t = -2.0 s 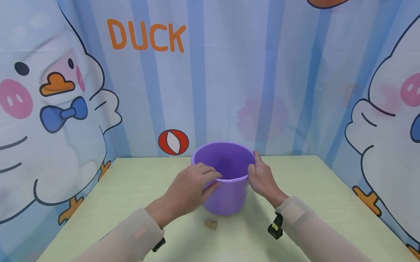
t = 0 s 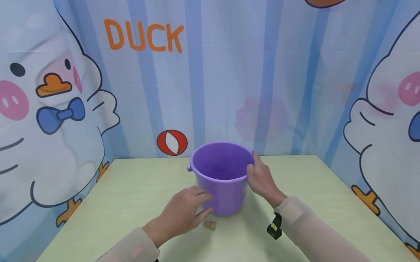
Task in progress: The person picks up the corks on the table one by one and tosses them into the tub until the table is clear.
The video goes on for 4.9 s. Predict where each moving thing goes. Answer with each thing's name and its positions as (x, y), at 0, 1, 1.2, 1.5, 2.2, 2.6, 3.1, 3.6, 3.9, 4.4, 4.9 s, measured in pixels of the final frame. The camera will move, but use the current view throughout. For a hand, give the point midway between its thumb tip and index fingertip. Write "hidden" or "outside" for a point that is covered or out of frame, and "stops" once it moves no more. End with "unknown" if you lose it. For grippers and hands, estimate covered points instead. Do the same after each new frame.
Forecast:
small tan cork: (209, 225) (209, 225) (209, 225) (209, 225) (210, 225) (211, 224) (211, 224) (210, 220) (211, 220) (214, 220) (215, 218)
left hand: (213, 200) (212, 210) (212, 213) (211, 216) (209, 220) (210, 222) (210, 220) (209, 216) (210, 215) (215, 215) (215, 214)

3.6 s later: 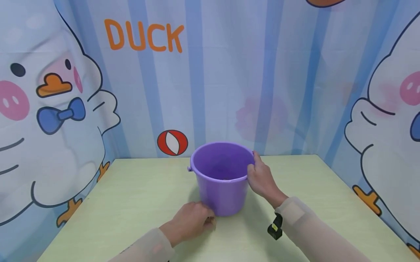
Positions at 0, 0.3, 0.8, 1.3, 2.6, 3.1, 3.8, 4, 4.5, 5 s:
small tan cork: (211, 221) (211, 220) (214, 220) (215, 218) (216, 207) (216, 199) (218, 185) (219, 182) (219, 172) hidden
left hand: (209, 216) (210, 215) (215, 216) (216, 215) (216, 204) (216, 198) (218, 185) (219, 182) (219, 173) unknown

